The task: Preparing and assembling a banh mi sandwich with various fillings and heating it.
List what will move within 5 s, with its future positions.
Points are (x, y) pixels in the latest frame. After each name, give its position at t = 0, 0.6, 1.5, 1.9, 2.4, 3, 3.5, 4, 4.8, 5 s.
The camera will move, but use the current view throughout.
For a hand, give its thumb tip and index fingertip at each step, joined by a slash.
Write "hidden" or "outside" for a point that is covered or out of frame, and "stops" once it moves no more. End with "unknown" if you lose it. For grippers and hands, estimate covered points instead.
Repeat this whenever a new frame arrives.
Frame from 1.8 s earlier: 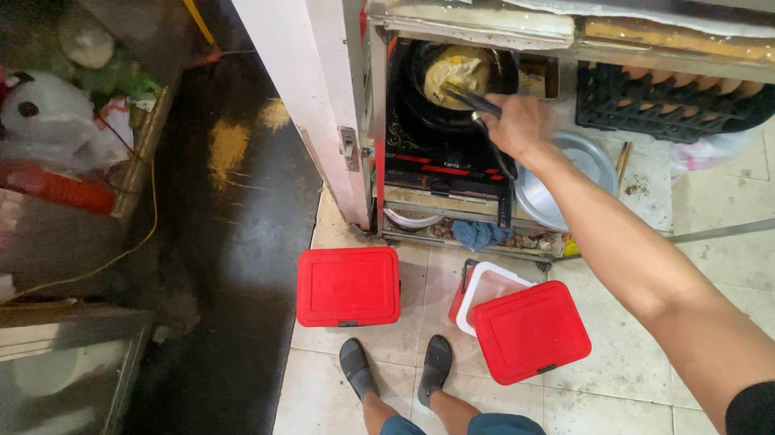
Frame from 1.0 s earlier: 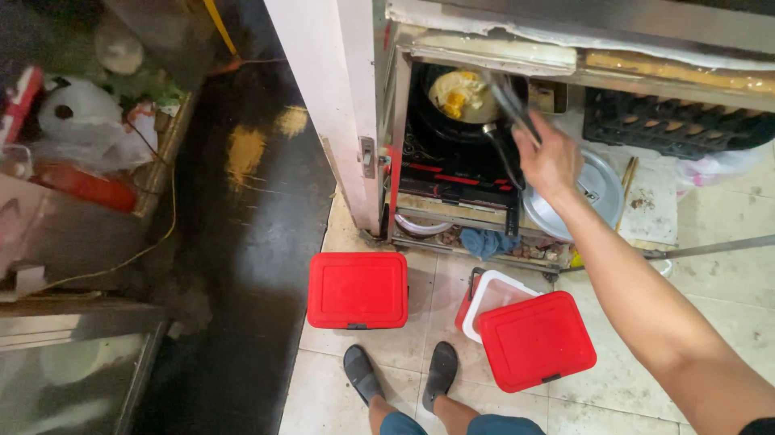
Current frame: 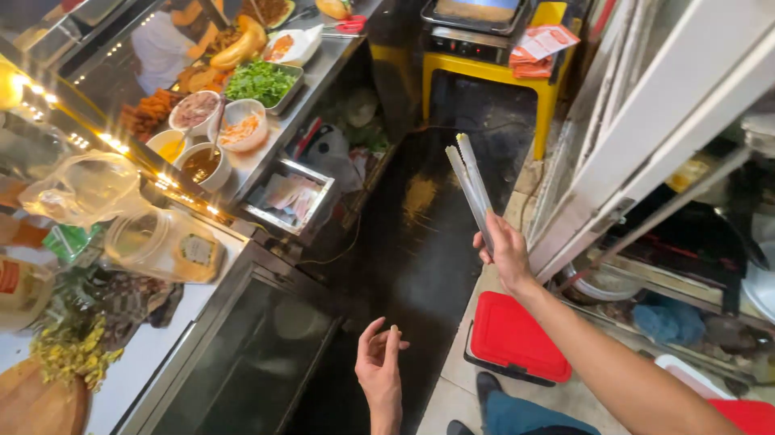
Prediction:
metal tongs: (472, 193) (423, 76) outside outside outside outside outside outside outside outside
metal sandwich press lid: (475, 11) (475, 11) (475, 11) (475, 11) (475, 11) outside outside outside outside outside
left hand: (390, 332)/(390, 325) (313, 201)/(327, 222) outside outside outside outside outside outside outside outside
right hand: (492, 215)/(477, 223) (436, 89)/(427, 102) outside outside outside outside outside outside outside outside

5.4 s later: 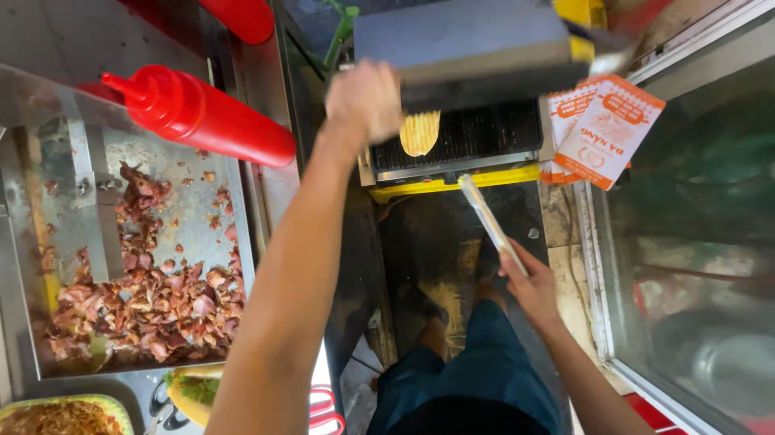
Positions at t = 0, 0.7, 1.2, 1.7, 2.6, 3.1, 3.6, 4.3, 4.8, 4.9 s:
metal tongs: (490, 224) (457, 237) (319, 337) (304, 386) outside outside outside outside outside outside
split baguette filled with herbs: (194, 391) (194, 391) (230, 359) (234, 395) outside outside outside outside outside outside
metal sandwich press lid: (466, 54) (451, 142) stops
left hand: (394, 114)/(388, 101) (404, 238)/(401, 218) (277, 399)/(236, 405) (293, 434)/outside outside outside outside outside outside outside
right hand: (504, 258)/(507, 240) (494, 273)/(482, 251) (345, 331)/(344, 317) (332, 382)/(325, 363) outside outside outside outside outside outside

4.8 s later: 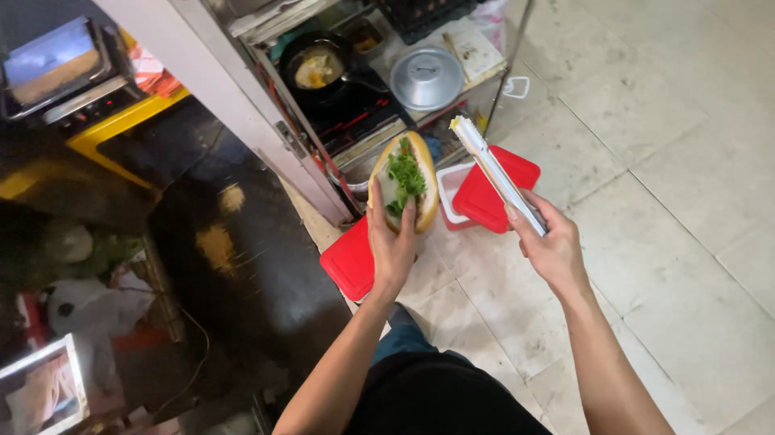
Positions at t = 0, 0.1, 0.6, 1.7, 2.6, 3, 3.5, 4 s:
metal tongs: (499, 175) (481, 140) (384, 34) outside (352, 58) (330, 25) (305, 17) outside
split baguette filled with herbs: (403, 181) (386, 163) (343, 91) (311, 76) (315, 71) (320, 72) (326, 72) (308, 56)
fried egg: (317, 70) (317, 70) (317, 70) (317, 70) (317, 70) (317, 70) (316, 54) (310, 44)
left hand: (416, 201)/(376, 175) (397, 180)/(358, 160) (379, 102)/(321, 105) (347, 76)/(300, 95) (351, 72)/(300, 92) (356, 75)/(307, 88) (361, 71)/(316, 90) (335, 56)/(298, 71)
right hand: (511, 212)/(518, 194) (493, 172)/(496, 161) (400, 49)/(404, 40) outside (374, 65)/(364, 56) (346, 35)/(347, 24) (319, 24)/(323, 18) outside

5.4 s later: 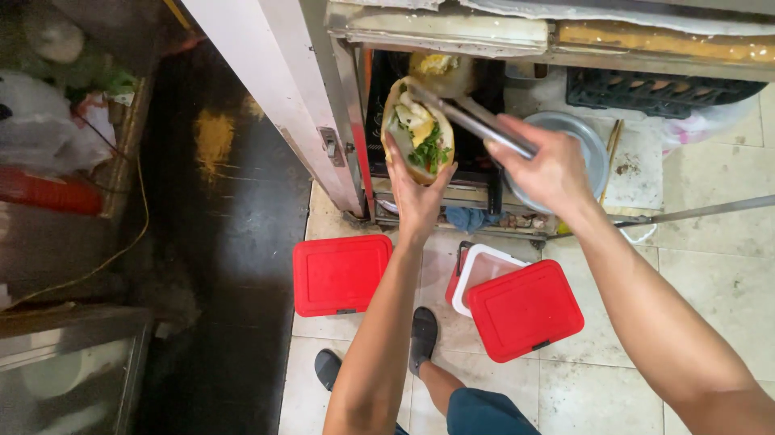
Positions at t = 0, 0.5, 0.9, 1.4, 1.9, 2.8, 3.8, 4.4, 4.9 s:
metal tongs: (472, 118) (462, 75) (489, 85) (480, 173) (459, 94) (531, 332) outside outside outside
split baguette filled with herbs: (418, 130) (424, 129) (416, 132) (416, 131) (410, 139) (422, 237) outside outside outside
fried egg: (418, 121) (429, 107) (422, 119) (434, 145) (415, 149) outside outside outside outside
left hand: (456, 162)/(386, 124) (461, 163)/(391, 124) (451, 161)/(383, 125) (449, 160)/(382, 124) (444, 172)/(378, 137) (466, 296)/(380, 246) outside outside outside
right hand: (491, 147)/(501, 118) (470, 102)/(477, 86) (495, 105)/(500, 84) (492, 195)/(492, 167) (467, 110)/(476, 95) (562, 378)/(559, 326) outside outside outside

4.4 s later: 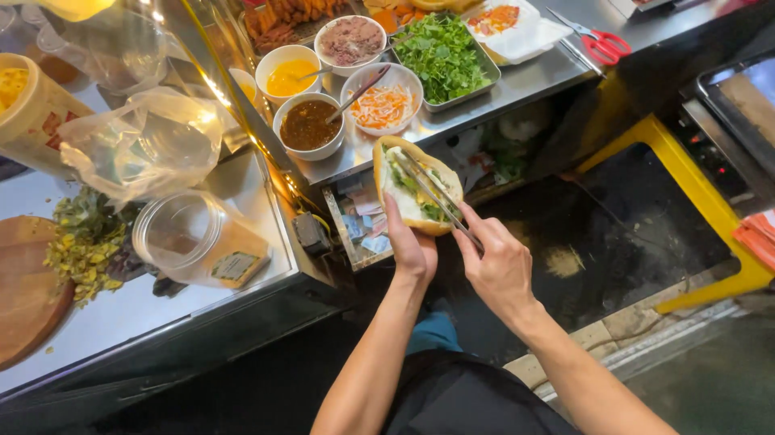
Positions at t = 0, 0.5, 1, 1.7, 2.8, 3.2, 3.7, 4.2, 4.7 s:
metal tongs: (438, 199) (453, 115) (422, 104) (439, 88) (446, 79) (431, 92) (417, 99) (419, 107) (423, 96)
split baguette filled with herbs: (418, 185) (384, 160) (394, 155) (399, 126) (391, 121) (387, 119) (389, 120) (380, 158) (367, 175)
fried egg: (419, 182) (385, 156) (393, 153) (406, 123) (398, 116) (392, 118) (393, 120) (380, 158) (366, 173)
bunch of pickled carrot and daikon shreds: hidden hidden (398, 110) (390, 98) (390, 94) (394, 113) (395, 117) (380, 164) (370, 180)
left hand: (377, 190)/(398, 174) (353, 172)/(361, 161) (376, 172)/(374, 165) (389, 147)/(382, 135) (383, 147)/(378, 129) (378, 148)/(374, 128) (374, 150)/(372, 136) (372, 182)/(363, 173) (397, 198)/(359, 186)
right hand: (453, 233)/(458, 203) (472, 129)/(471, 107) (453, 100)/(437, 93) (474, 82)/(457, 67) (485, 76)/(466, 58) (480, 92)/(460, 72) (457, 103)/(442, 79) (449, 107)/(439, 91) (375, 86)/(369, 79)

